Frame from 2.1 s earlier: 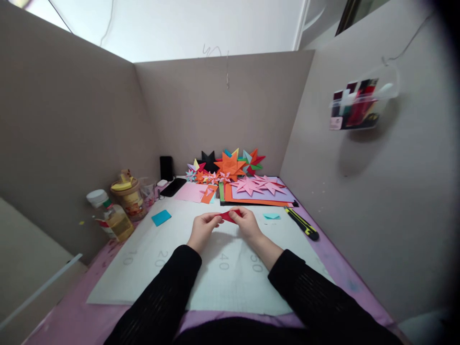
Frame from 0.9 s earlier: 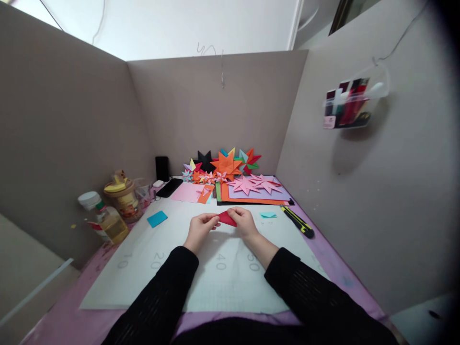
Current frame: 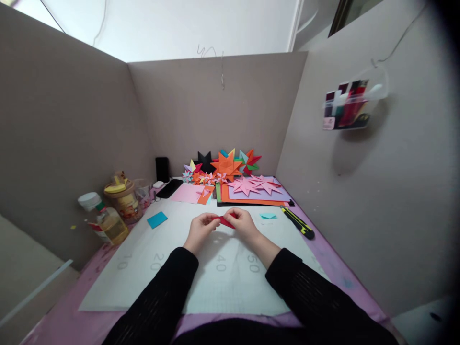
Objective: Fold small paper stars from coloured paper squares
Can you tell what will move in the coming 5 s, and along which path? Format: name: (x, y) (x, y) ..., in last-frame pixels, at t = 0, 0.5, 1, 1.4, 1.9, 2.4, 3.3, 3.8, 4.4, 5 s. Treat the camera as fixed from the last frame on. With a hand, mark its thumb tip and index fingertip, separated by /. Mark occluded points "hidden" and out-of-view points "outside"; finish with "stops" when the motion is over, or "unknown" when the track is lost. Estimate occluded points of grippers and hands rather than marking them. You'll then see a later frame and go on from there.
red paper piece: (224, 220) (221, 217) (222, 217) (221, 222) (219, 220) (219, 218) (226, 209) (219, 219) (223, 219) (225, 222)
left hand: (220, 219)/(219, 219) (217, 218)/(216, 218) (216, 218)/(215, 220) (215, 216)/(213, 221) (215, 215)/(215, 221) (216, 217)/(214, 224) (215, 217)/(218, 225) (213, 214)/(212, 207) (218, 220)/(218, 217) (216, 220)/(217, 217)
right hand: (226, 216)/(226, 218) (228, 215)/(226, 217) (228, 213)/(227, 217) (223, 216)/(223, 219) (223, 216)/(222, 220) (223, 214)/(223, 218) (232, 208)/(230, 209) (221, 216)/(220, 215) (224, 220)/(223, 217) (227, 219)/(224, 216)

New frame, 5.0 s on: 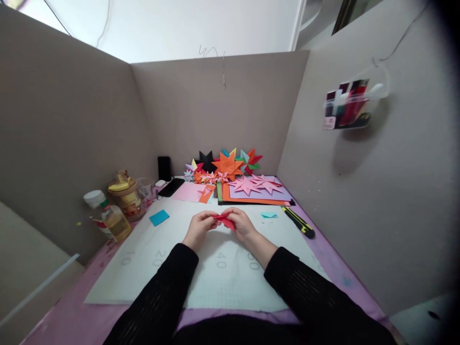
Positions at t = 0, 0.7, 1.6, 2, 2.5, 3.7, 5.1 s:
red paper piece: (225, 220) (222, 212) (225, 212) (222, 214) stops
left hand: (217, 218)/(218, 216) (217, 219)/(215, 213) (221, 219)/(215, 225) (223, 219)/(220, 221) (216, 215)/(215, 221) (223, 218)/(222, 223) (221, 220)/(220, 218)

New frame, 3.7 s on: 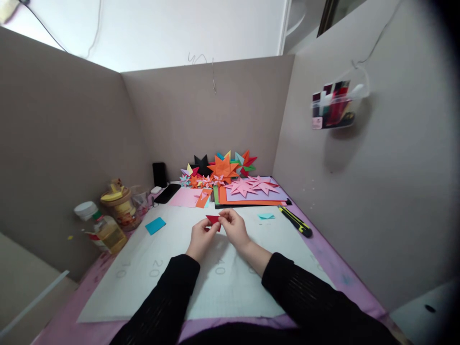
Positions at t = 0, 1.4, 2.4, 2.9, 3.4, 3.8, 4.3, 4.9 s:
red paper piece: (213, 219) (215, 220) (215, 224) (216, 220) (219, 223) (220, 226) (221, 226) (217, 221)
left hand: (219, 223)/(218, 228) (217, 225)/(217, 223) (211, 223)/(210, 215) (208, 216)/(212, 219) (214, 224)/(214, 220) (216, 227)/(213, 223) (217, 226)/(213, 219) (211, 221)/(207, 216)
right hand: (221, 217)/(220, 215) (221, 220)/(220, 222) (226, 220)/(220, 218) (220, 220)/(222, 222) (220, 222)/(221, 223) (219, 227)/(217, 227) (217, 226)/(217, 226) (223, 216)/(223, 218)

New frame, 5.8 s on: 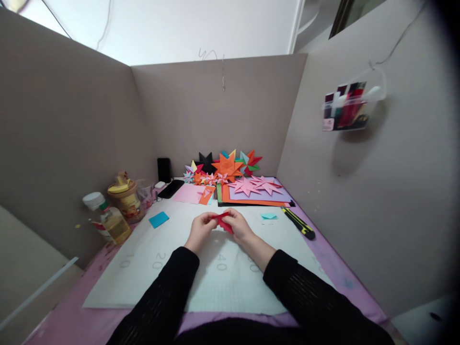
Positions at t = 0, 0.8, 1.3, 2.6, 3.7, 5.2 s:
red paper piece: (223, 221) (223, 223) (220, 225) (218, 223) (207, 215) (201, 213)
black and yellow utility knife: (299, 224) (299, 224) (299, 224) (299, 224) (295, 217) (229, 220)
left hand: (218, 221)/(219, 218) (214, 218)/(216, 216) (215, 218)/(211, 215) (211, 216)/(207, 211) (211, 212)/(210, 213) (203, 209)/(204, 210)
right hand: (223, 219)/(224, 217) (231, 216)/(227, 217) (222, 221)/(222, 220) (224, 216)/(223, 218) (291, 221)/(293, 218) (237, 227)/(226, 214)

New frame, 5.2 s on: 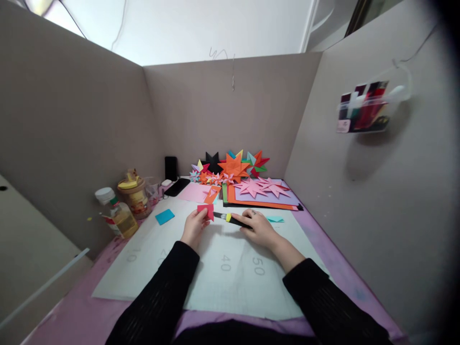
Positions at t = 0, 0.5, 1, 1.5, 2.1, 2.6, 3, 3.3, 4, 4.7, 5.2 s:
red paper piece: (206, 212) (214, 216) (219, 218) (220, 220) (215, 214) (211, 212) (210, 212) (212, 213) (222, 220) (224, 223) (224, 224)
black and yellow utility knife: (236, 220) (240, 216) (244, 216) (245, 216) (245, 218) (260, 205) (249, 212) (244, 220) stops
left hand: (209, 208)/(210, 209) (216, 213)/(216, 216) (220, 216)/(219, 222) (221, 218)/(220, 224) (214, 211)/(216, 215) (210, 210)/(210, 215) (209, 209)/(210, 214) (211, 210)/(212, 214) (222, 218)/(222, 224) (223, 219)/(222, 226) (226, 222)/(223, 231)
right hand: (242, 228)/(232, 214) (247, 222)/(237, 210) (250, 221)/(239, 212) (251, 221)/(239, 212) (252, 222)/(241, 212) (257, 207)/(255, 204) (250, 217)/(245, 203) (247, 226)/(239, 213) (246, 224)/(239, 210) (245, 223)/(239, 210) (247, 220)/(241, 207)

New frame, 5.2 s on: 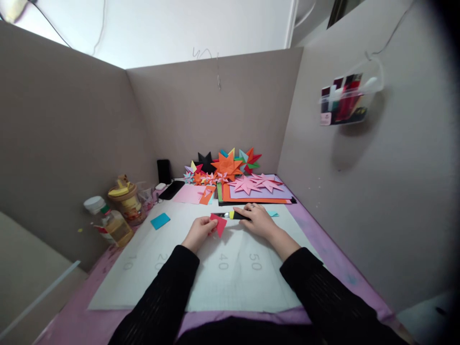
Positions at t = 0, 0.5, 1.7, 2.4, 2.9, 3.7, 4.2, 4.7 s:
black and yellow utility knife: (239, 216) hidden (290, 197) (288, 205) (300, 218) stops
left hand: (221, 222)/(218, 230) (220, 221)/(219, 228) (221, 221)/(218, 229) (220, 220)/(219, 228) (222, 222)/(220, 230) (219, 217)/(219, 225) (225, 222)/(225, 223) (220, 222)/(220, 220)

